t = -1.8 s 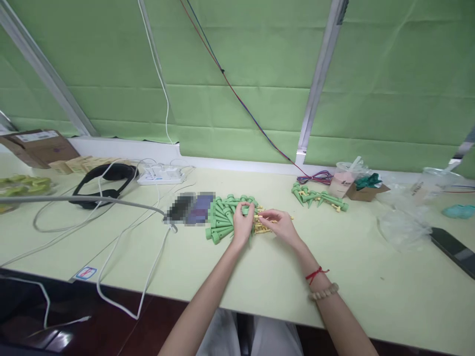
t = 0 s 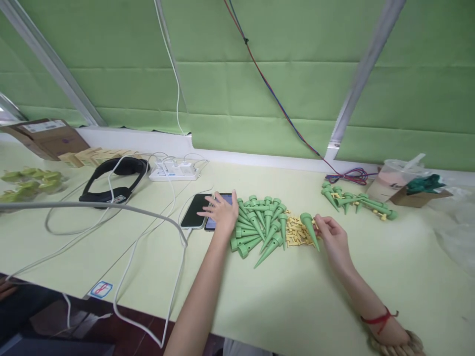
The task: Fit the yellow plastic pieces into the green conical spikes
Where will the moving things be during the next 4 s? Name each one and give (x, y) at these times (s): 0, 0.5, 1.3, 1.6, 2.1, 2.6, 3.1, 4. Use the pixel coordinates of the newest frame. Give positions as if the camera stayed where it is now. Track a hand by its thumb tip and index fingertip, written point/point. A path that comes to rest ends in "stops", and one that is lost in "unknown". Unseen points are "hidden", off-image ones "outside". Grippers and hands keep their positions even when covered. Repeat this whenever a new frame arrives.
left hand: (232, 192)/(215, 193) (298, 219)/(297, 210) (274, 202)/(266, 194) (234, 192)/(221, 193) (239, 191)/(224, 188) (228, 191)/(209, 193) (288, 212)/(284, 200) (298, 227)/(300, 216)
right hand: (316, 216)/(315, 226) (311, 221)/(308, 223) (311, 219)/(311, 226) (315, 214)/(315, 223) (317, 211)/(314, 220) (320, 211)/(317, 220) (314, 217)/(312, 221) (309, 225)/(308, 228)

